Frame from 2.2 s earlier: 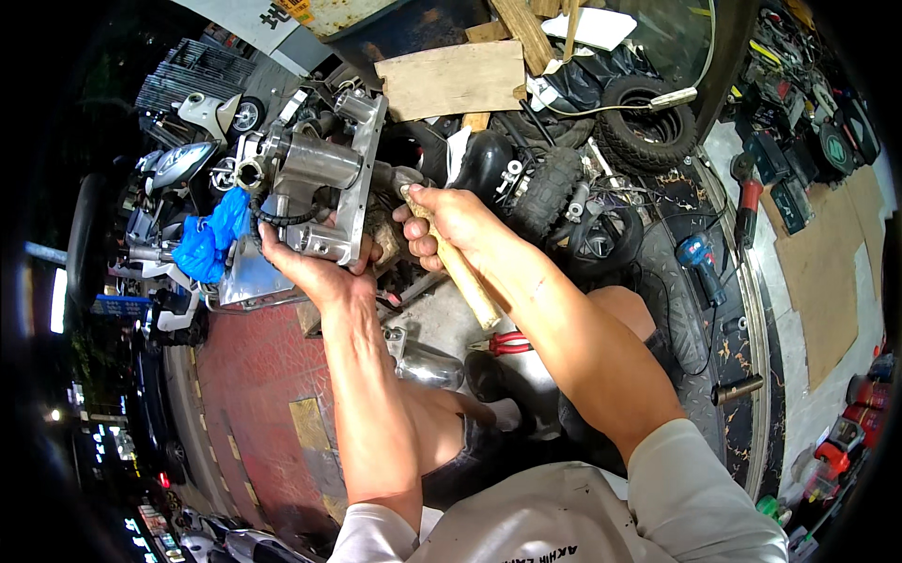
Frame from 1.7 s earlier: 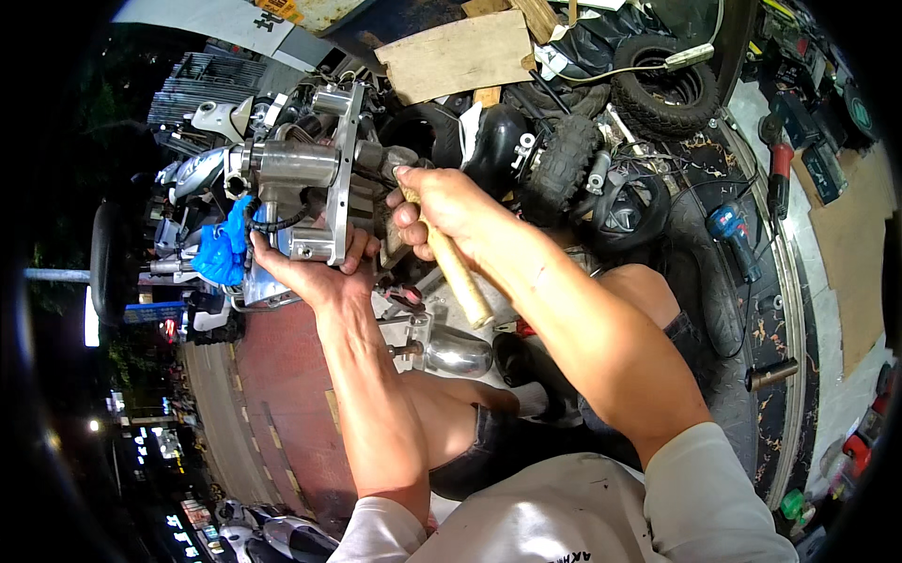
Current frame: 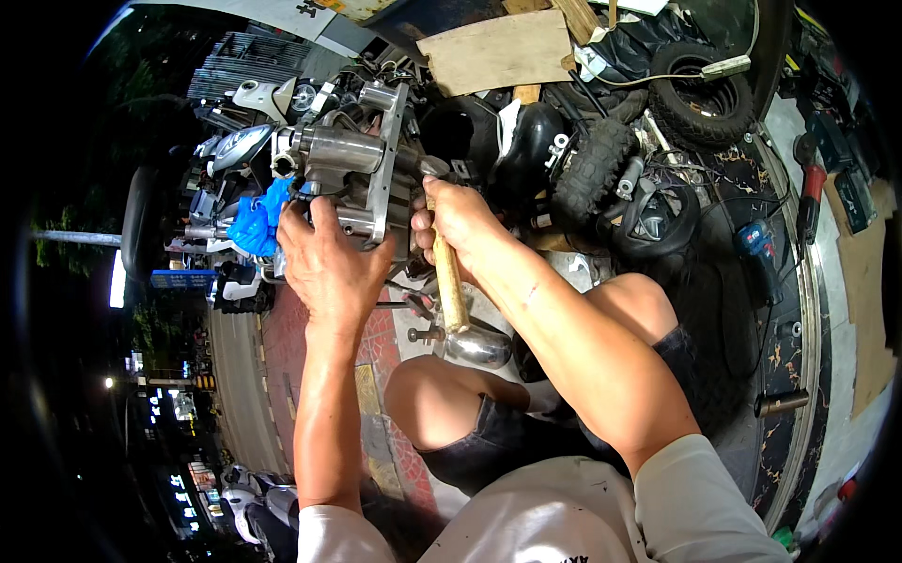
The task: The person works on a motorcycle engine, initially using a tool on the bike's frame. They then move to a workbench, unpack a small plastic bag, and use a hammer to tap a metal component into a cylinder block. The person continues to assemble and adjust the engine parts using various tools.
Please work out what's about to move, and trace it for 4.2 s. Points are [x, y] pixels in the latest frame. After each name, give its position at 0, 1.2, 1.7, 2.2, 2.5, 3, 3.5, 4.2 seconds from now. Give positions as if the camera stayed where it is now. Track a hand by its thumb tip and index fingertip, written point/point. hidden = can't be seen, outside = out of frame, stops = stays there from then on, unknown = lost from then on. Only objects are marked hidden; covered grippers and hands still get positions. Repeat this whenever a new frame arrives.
ball-peen hammer with wooden handle: [441, 239] [463, 222] [501, 207] [475, 224] [475, 224] [485, 214] [477, 226] [503, 223]
left hand: [377, 233]/[329, 205] [392, 234]/[346, 197] [393, 230]/[347, 194] [394, 233]/[345, 199] [391, 238]/[344, 200] [393, 237]/[342, 200] [395, 240]/[344, 205] [408, 244]/[352, 200]
right hand: [427, 177]/[414, 206] [441, 175]/[437, 198] [492, 171]/[482, 188] [442, 179]/[442, 204] [442, 175]/[442, 201] [465, 175]/[459, 198] [441, 182]/[445, 204] [496, 189]/[481, 215]

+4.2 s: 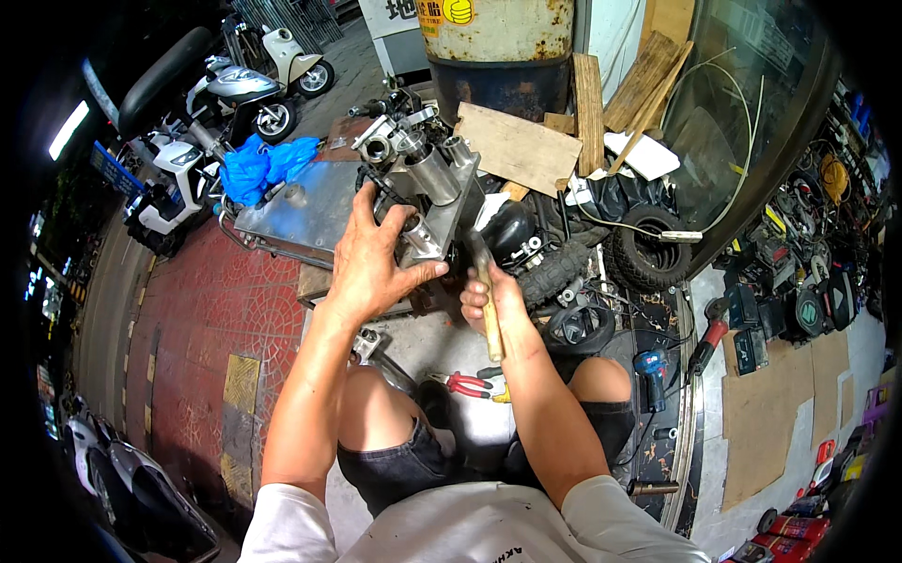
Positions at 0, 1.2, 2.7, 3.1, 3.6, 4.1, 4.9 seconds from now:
ball-peen hammer with wooden handle: [485, 286] [478, 275] [496, 331] [467, 276] [473, 281] [483, 270] [461, 267]
left hand: [438, 268]/[410, 210] [424, 233]/[387, 205] [431, 246]/[393, 223] [423, 246]/[393, 216] [423, 247]/[390, 225] [410, 243]/[385, 209] [421, 243]/[390, 222]
right hand: [491, 258]/[472, 272] [472, 230]/[463, 254] [502, 313]/[491, 318] [468, 233]/[452, 253] [482, 245]/[465, 265] [480, 230]/[469, 254] [465, 222]/[450, 243]

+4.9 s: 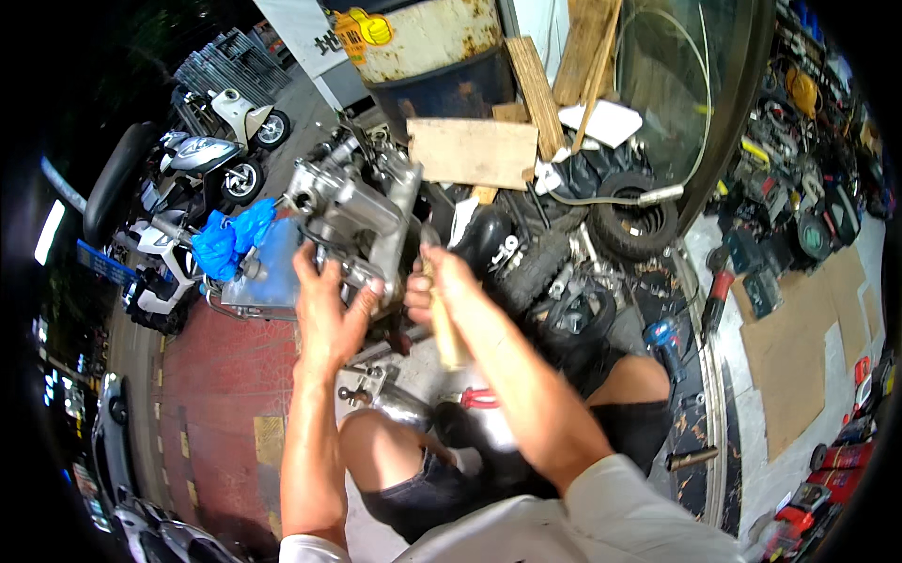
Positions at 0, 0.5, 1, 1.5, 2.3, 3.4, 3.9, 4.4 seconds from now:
ball-peen hammer with wooden handle: [434, 289] [439, 295] [423, 305] [463, 319] [430, 295] [432, 300] [442, 295] [529, 331]
left hand: [376, 282]/[343, 268] [381, 286]/[351, 268] [377, 285]/[342, 267] [381, 289]/[340, 271] [380, 290]/[351, 272] [390, 288]/[361, 272] [395, 284]/[364, 271] [363, 284]/[336, 266]
right hand: [427, 242]/[417, 268] [443, 260]/[421, 273] [436, 284]/[416, 302] [468, 293]/[448, 304] [437, 269]/[423, 298] [436, 266]/[426, 293] [451, 266]/[438, 289] [537, 302]/[520, 332]

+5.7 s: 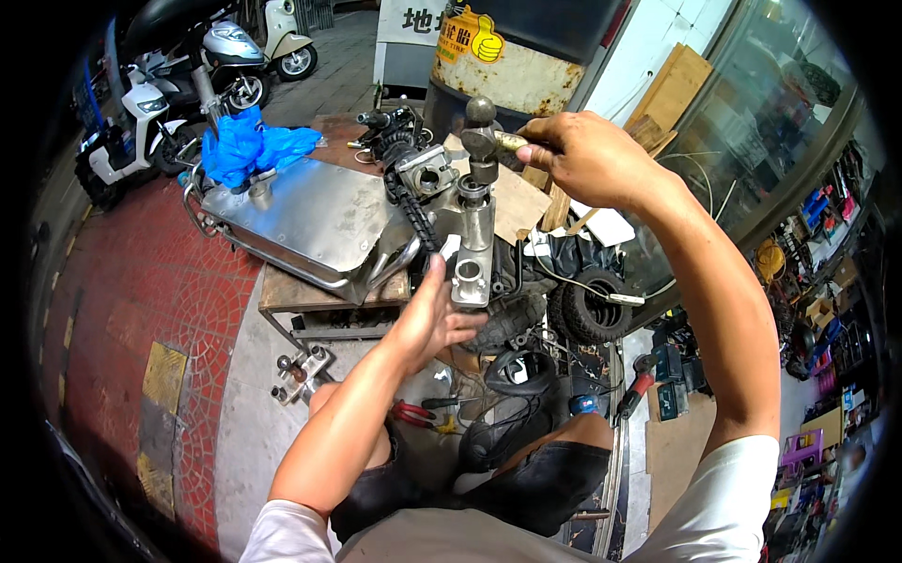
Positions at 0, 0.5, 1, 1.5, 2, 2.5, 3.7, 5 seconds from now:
ball-peen hammer with wooden handle: [507, 144] [509, 134] [513, 130] [510, 119] [509, 108] [507, 144] [512, 108] [512, 157]
left hand: [433, 254]/[469, 284] [450, 196]/[497, 234] [459, 200]/[489, 235] [461, 198]/[490, 238] [461, 206]/[494, 244] [461, 210]/[496, 239] [456, 209]/[495, 246] [455, 213]/[496, 251]
right hand: [524, 149]/[529, 142] [522, 144]/[530, 135] [527, 139]/[540, 131] [521, 130]/[533, 122] [517, 121]/[531, 111] [511, 155]/[527, 138] [511, 119]/[530, 117] [520, 170]/[537, 160]

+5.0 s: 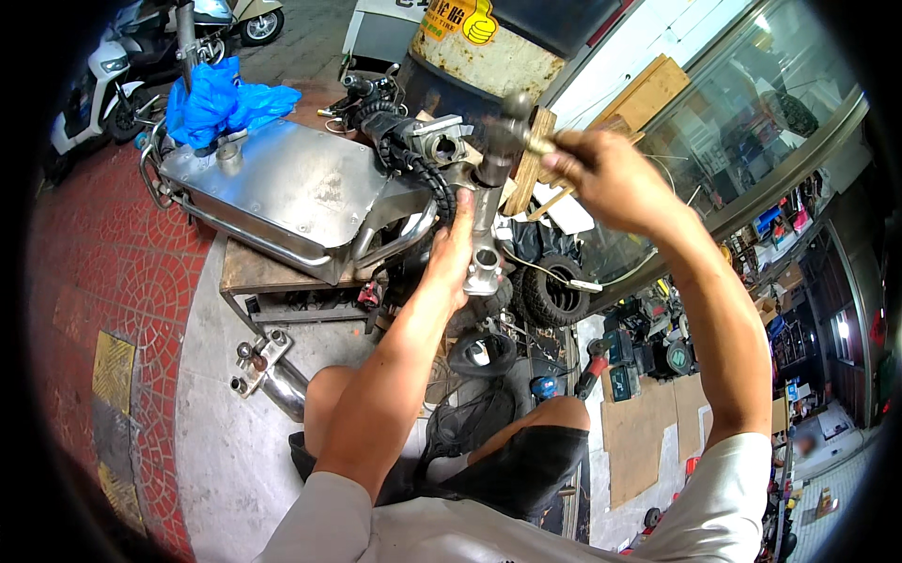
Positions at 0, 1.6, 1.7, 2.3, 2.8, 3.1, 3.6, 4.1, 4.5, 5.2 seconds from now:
ball-peen hammer with wooden handle: [534, 144] [554, 78] [558, 78] [556, 94] [546, 132] [561, 74] [522, 141] [547, 123] [531, 121] [538, 131]
right hand: [546, 158]/[554, 150] [555, 111]/[560, 109] [557, 118]/[563, 116] [567, 111]/[568, 106] [549, 134]/[553, 131] [557, 100]/[562, 100] [537, 148]/[545, 139] [561, 138]/[565, 124] [542, 138]/[546, 126] [545, 136]/[548, 126]

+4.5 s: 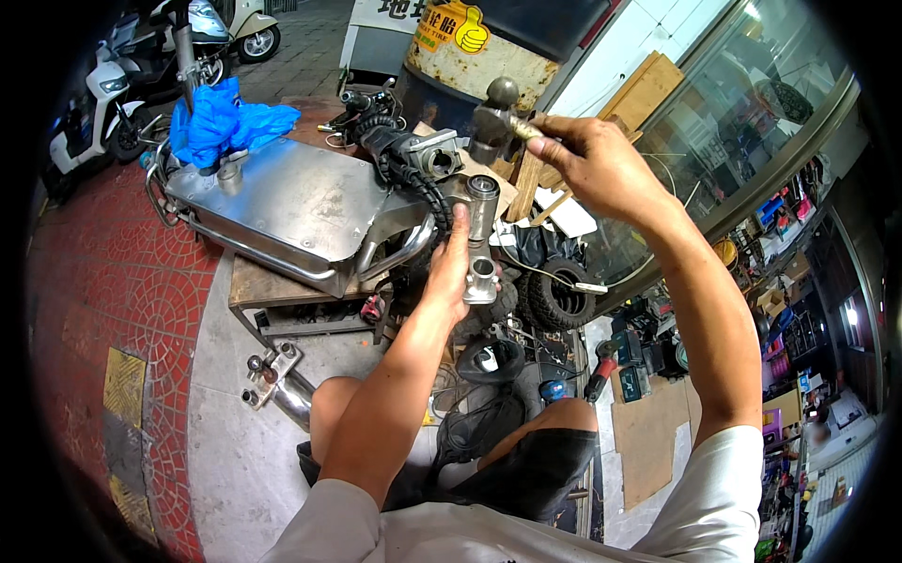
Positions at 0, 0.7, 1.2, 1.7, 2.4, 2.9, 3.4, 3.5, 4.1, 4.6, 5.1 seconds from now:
ball-peen hammer with wooden handle: [521, 129] [529, 139] [508, 129] [533, 107] [521, 145] [514, 155] [533, 122] [558, 91] [509, 157] [516, 146] [505, 125]
right hand: [533, 146]/[538, 134] [535, 143]/[539, 134] [520, 133]/[526, 125] [539, 122]/[543, 118] [529, 157]/[537, 154] [526, 161]/[534, 155] [543, 128]/[547, 121] [556, 117]/[559, 116] [522, 167]/[531, 159] [529, 155]/[536, 145] [520, 134]/[527, 123]

